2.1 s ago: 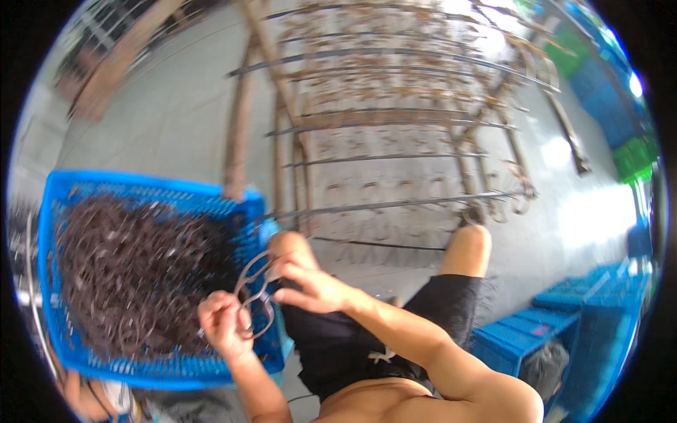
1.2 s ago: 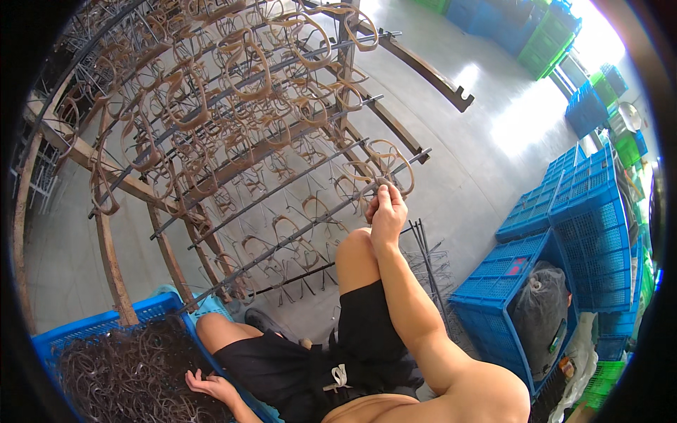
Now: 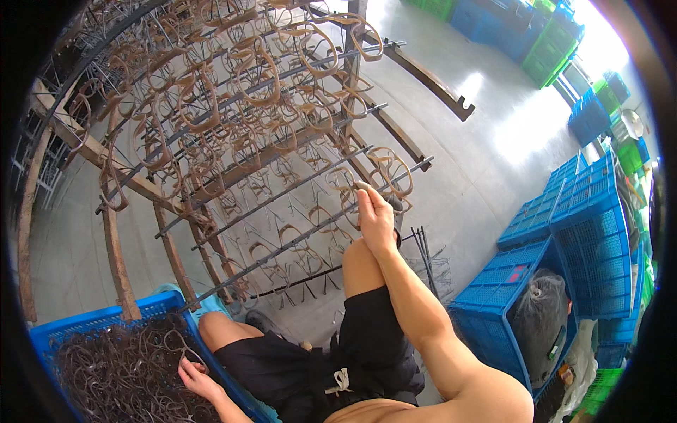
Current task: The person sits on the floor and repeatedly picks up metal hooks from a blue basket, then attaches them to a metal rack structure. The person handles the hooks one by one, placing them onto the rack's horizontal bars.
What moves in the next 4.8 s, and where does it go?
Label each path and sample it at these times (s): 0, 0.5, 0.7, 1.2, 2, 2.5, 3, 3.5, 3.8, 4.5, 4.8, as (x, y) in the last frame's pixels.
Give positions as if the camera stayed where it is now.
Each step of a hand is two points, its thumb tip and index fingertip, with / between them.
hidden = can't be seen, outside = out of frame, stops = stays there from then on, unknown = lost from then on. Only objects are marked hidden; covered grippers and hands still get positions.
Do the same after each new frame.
brown eyeglass frame: (185, 352) (196, 337) (250, 324) (335, 236) (303, 248) (329, 213) (312, 216) (320, 213) (314, 221) stops
brown eyeglass frame: hidden hidden hidden hidden hidden hidden hidden (181, 348) (265, 353) (295, 233) (296, 233)
left hand: (181, 361)/(184, 357) (189, 353)/(194, 348) (238, 344)/(244, 339) (196, 311)/(201, 308) (165, 325)/(163, 329) (183, 345)/(178, 339) (187, 350)/(186, 351) (171, 349)/(178, 346) (264, 358)/(256, 348) (186, 324)/(185, 326) (153, 342)/(153, 336)
right hand: (360, 193)/(356, 184) (368, 188)/(362, 183) (370, 193)/(371, 188) (349, 231)/(343, 225) (328, 253)/(319, 252) (348, 212)/(343, 220) (320, 213)/(320, 205) (326, 209)/(324, 203) (286, 311)/(282, 288) (306, 235)/(302, 229) (308, 234)/(304, 226)

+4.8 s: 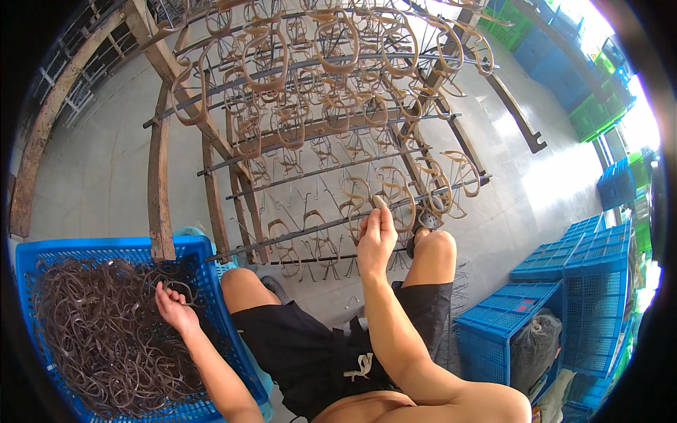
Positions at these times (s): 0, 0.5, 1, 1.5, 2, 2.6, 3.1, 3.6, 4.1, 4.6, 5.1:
brown eyeglass frame: (362, 207) (357, 207) (336, 208) (338, 208) (346, 210) stops
brown eyeglass frame: (178, 293) (187, 317) (210, 302) (201, 298) (278, 324) (300, 260) (309, 219) (302, 218) (285, 223) (293, 225) (293, 225)
brown eyeglass frame: hidden hidden hidden hidden hidden hidden hidden (171, 285) (183, 299) (246, 289) (334, 229)
left hand: (158, 288)/(158, 280) (174, 328)/(173, 323) (209, 317)/(209, 313) (192, 313)/(199, 307) (239, 317)/(254, 317) (289, 301)/(294, 300) (187, 272)/(180, 259) (177, 288)/(173, 282) (189, 305)/(185, 299) (250, 303)/(246, 292) (295, 243)/(294, 236)
right hand: (375, 212)/(370, 203) (373, 211)/(368, 200) (344, 210)/(346, 197) (349, 206)/(350, 194) (354, 221)/(365, 204) (324, 270)/(321, 251) (326, 230)/(329, 216) (323, 219)/(320, 208) (293, 222)/(300, 209) (310, 256)/(329, 230) (357, 239)/(352, 222)

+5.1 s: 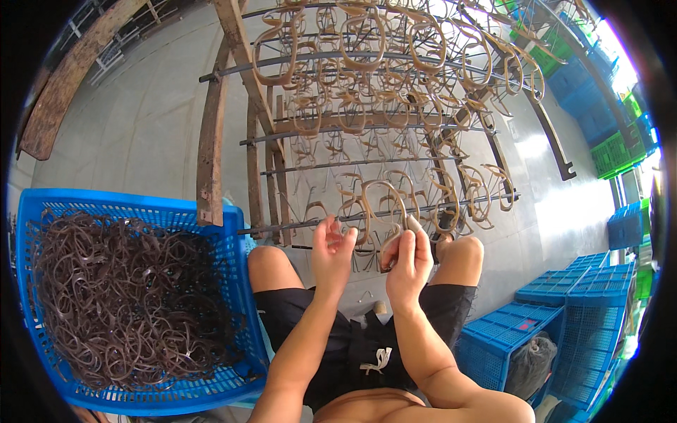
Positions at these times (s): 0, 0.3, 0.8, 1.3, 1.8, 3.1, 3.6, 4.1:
brown eyeglass frame: (387, 220) (377, 225) (362, 220) (321, 209) (307, 212) (300, 213) hidden hidden
black metal rod with hooks: (383, 214) (383, 214) (383, 214) (386, 214) (382, 214) (390, 214) (398, 206) (474, 111)
left hand: (341, 228)/(339, 221) (341, 227)/(345, 219) (350, 217)/(357, 212) (292, 226)/(294, 219) (284, 232)/(291, 229) (278, 226)/(285, 230) (268, 226)/(264, 221) unknown
right hand: (409, 232)/(404, 216) (397, 235)/(393, 220) (384, 236)/(381, 220) (330, 218)/(333, 205) (314, 217)/(318, 202) (302, 225)/(314, 205) (501, 200)/(504, 191) (615, 228)/(626, 217)

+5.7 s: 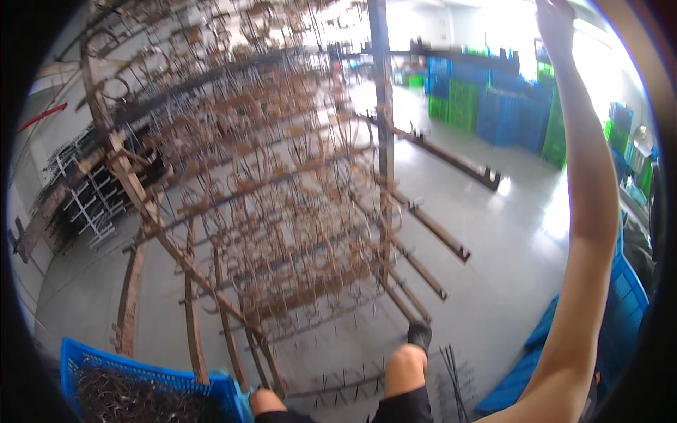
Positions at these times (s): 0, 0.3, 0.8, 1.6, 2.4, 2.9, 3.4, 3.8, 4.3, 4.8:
black metal rod with hooks: (344, 386) (344, 386) (344, 386) (400, 357) (382, 394) (450, 404) (518, 395) (526, 356) (448, 339) (323, 364)
brown eyeglass frame: hidden hidden hidden hidden (316, 397) (362, 396) (423, 385) (409, 328) (288, 380) (259, 395)
right hand: (527, 20)/(525, 18) (477, 319)/(480, 314) (419, 365)/(419, 357) (390, 416)/(397, 414) (472, 397)/(484, 394) (538, 391)/(555, 382) unknown

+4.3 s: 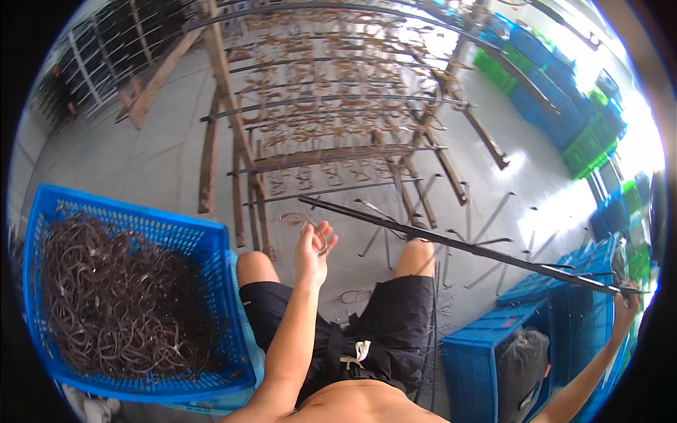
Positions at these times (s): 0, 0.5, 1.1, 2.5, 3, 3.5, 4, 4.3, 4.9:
black metal rod with hooks: (465, 246) (372, 213) (362, 221) (351, 231) stops
brown eyeglass frame: (307, 231) (265, 246) (253, 254) (304, 288) (333, 272) (390, 246) (474, 256) (467, 204) (452, 201)
left hand: (309, 223)/(320, 225) (264, 233)/(271, 231) (249, 236)/(258, 243) (313, 297)/(315, 293) (334, 298)/(334, 297) (90, 261)/(77, 241) (142, 247)/(141, 246) (203, 299)/(199, 299) (191, 290)/(184, 287)
right hand: (621, 295)/(627, 284) (483, 196)/(494, 194) (434, 202)/(443, 195) (434, 259)/(442, 248) (352, 291)/(347, 269) (409, 253)/(405, 245) (483, 245)/(481, 238) (477, 215)/(474, 210) (464, 203)/(459, 201)

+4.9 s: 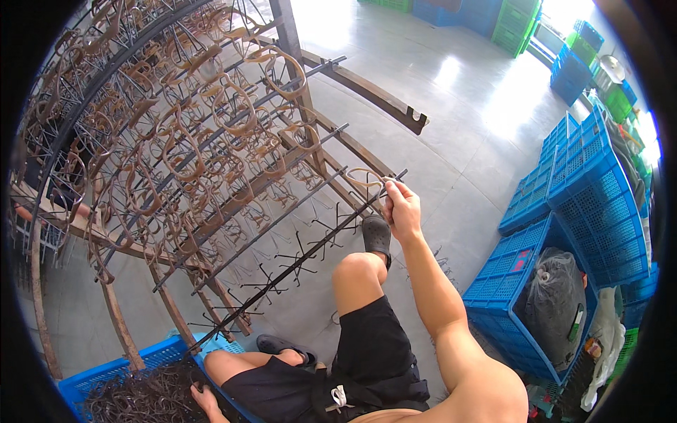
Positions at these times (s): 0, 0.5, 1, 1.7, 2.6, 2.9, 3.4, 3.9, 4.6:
brown eyeglass frame: (372, 190) (355, 200) (367, 191) stops
brown eyeglass frame: hidden (196, 382) (199, 391) (283, 369) (340, 217) (335, 216) (322, 222) (328, 219) (329, 224)
brown eyeglass frame: hidden hidden hidden hidden (293, 372) (336, 342) (313, 311) (310, 309) (304, 299)
left hand: (203, 386)/(197, 386) (203, 383)/(204, 386) (176, 397)/(182, 391) (304, 377)/(302, 375) (277, 380)/(276, 368) (315, 336)/(324, 332) (317, 320)/(319, 313) (313, 316)/(305, 310) (311, 308)/(299, 301)
right hand: (390, 183)/(383, 183) (369, 197)/(365, 192) (379, 184)/(376, 183) (296, 384)/(269, 358) (357, 221)/(352, 212) (352, 219)/(347, 213) (335, 227)/(334, 216) (343, 218)/(339, 211) (334, 299)/(329, 277)

